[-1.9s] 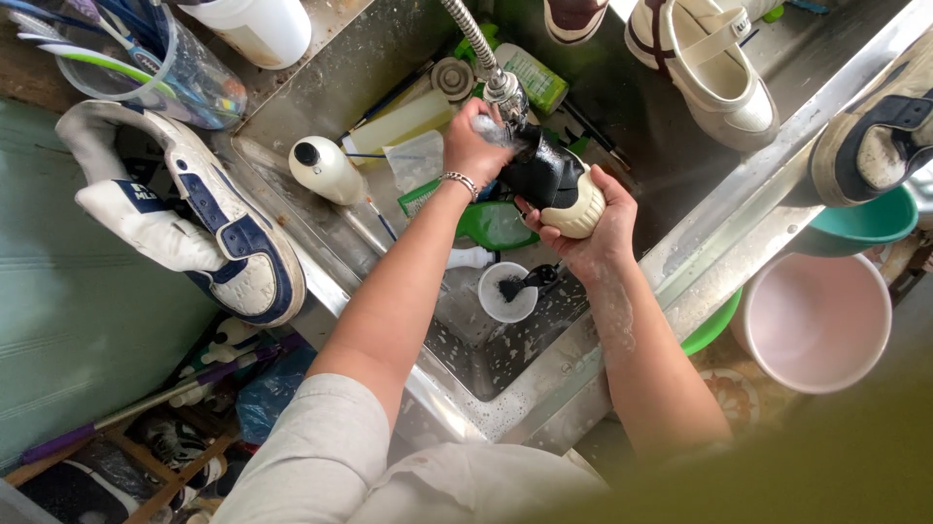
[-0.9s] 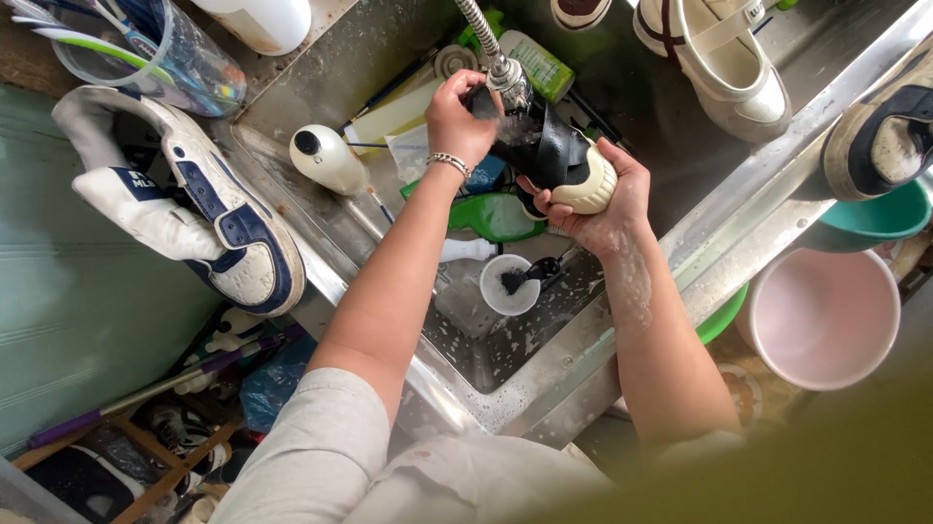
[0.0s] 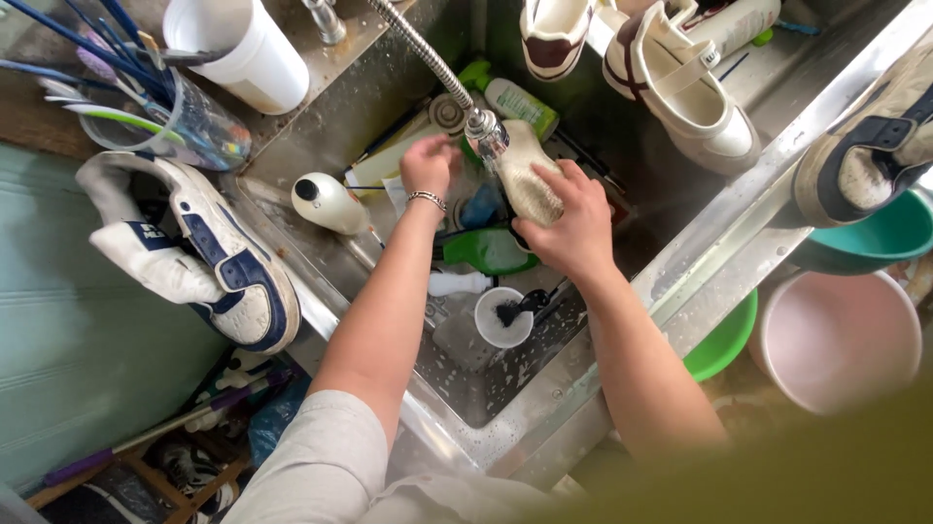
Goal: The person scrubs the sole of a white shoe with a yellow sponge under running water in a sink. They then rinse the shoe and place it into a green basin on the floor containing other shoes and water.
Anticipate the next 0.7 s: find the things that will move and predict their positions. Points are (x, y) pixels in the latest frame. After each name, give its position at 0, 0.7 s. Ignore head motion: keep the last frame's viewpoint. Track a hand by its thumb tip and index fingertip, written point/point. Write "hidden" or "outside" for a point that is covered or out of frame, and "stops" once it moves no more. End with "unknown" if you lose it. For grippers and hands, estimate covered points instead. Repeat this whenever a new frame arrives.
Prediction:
black shoe with cream sole: (529, 175) (545, 191)
left hand: (451, 150)/(452, 137) (364, 44)/outside
right hand: (518, 220)/(535, 164) (555, 198)/(550, 189)

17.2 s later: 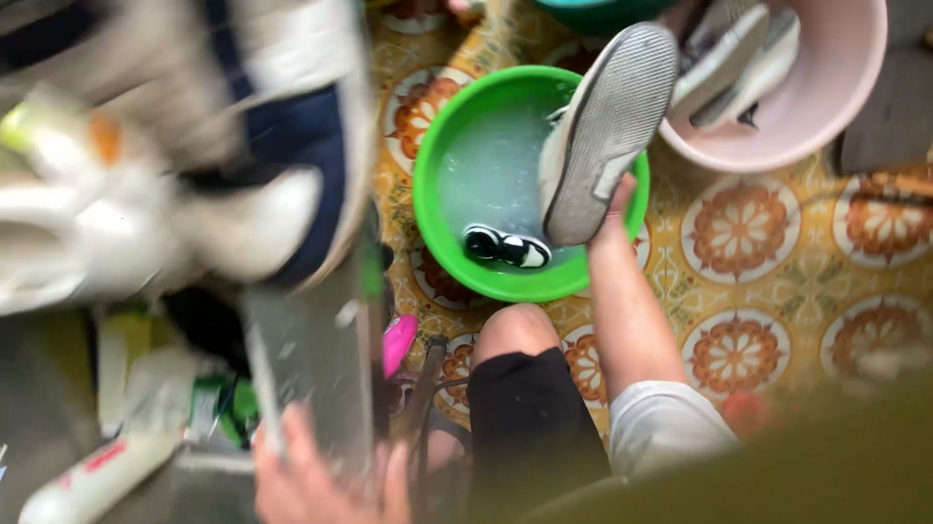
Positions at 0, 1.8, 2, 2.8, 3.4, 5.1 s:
white sneaker with black lining: (605, 131) outside outside outside outside hidden
left hand: (350, 439)/(282, 421) outside outside outside outside unknown

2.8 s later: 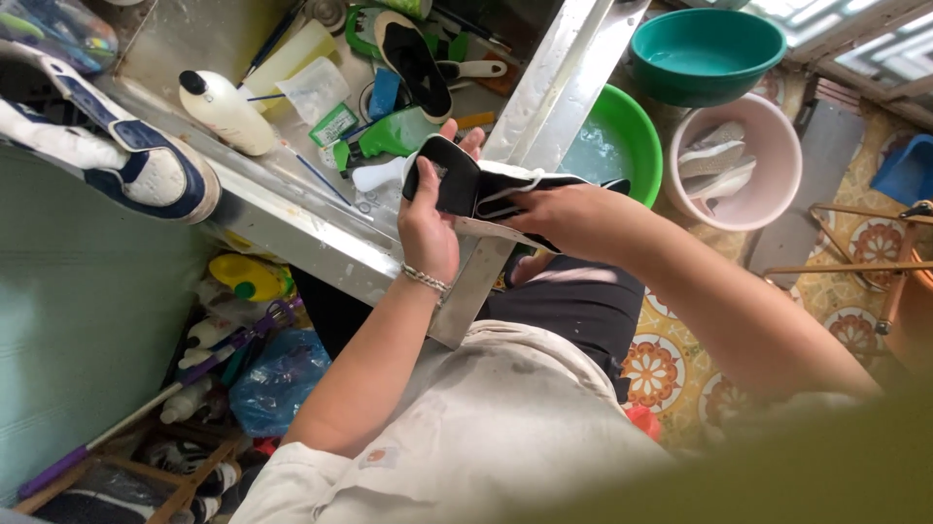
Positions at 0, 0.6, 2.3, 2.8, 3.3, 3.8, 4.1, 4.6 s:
white sneaker with black lining: (503, 196) (504, 177) hidden hidden (383, 165) (565, 74) (507, 131) (456, 211)
white shoelace: (507, 196) hidden hidden hidden hidden (570, 108) (511, 161) (496, 192)
white shoelace: hidden hidden hidden hidden (656, 136) (690, 24) hidden hidden
left hand: (424, 157)/(455, 126) (490, 162)/(425, 122) unknown
right hand: (522, 269)/(504, 238) (569, 244)/(560, 198) (524, 198)/(523, 199) (545, 206)/(554, 228) (659, 144)/(685, 138) (709, 17)/outside (539, 179)/(520, 136) (461, 238)/(446, 225)

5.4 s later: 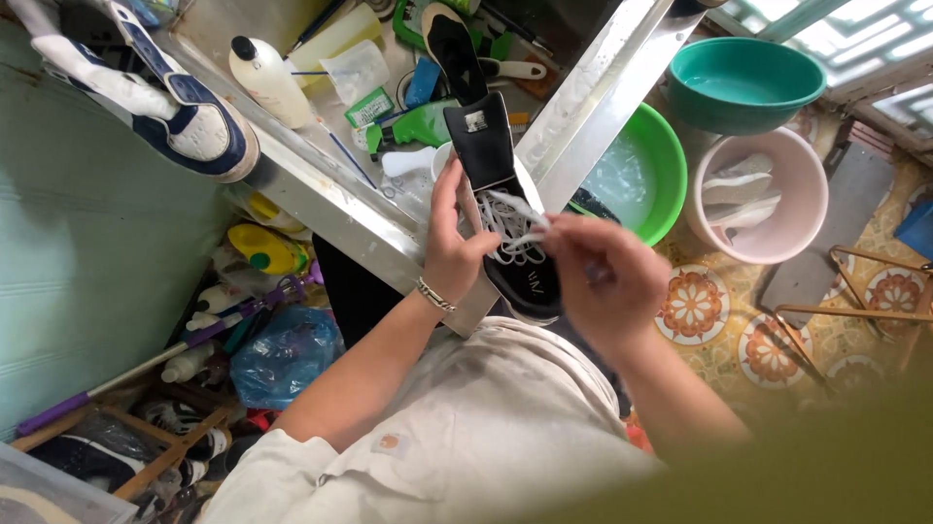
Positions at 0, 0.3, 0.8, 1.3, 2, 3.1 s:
white sneaker with black lining: (503, 215) (506, 214) (506, 218) (514, 215) (614, 301) (777, 186)
left hand: (494, 238)/(459, 162) (486, 251)/(473, 176) (476, 246)/(503, 245) (504, 241)/(526, 234) (573, 292)/(635, 250) (717, 227)/(739, 204)
right hand: (546, 232)/(543, 236) (523, 268)/(502, 243) (555, 279)/(538, 267) (555, 248)/(548, 246) (678, 281)/(655, 274) (736, 214)/(801, 193)

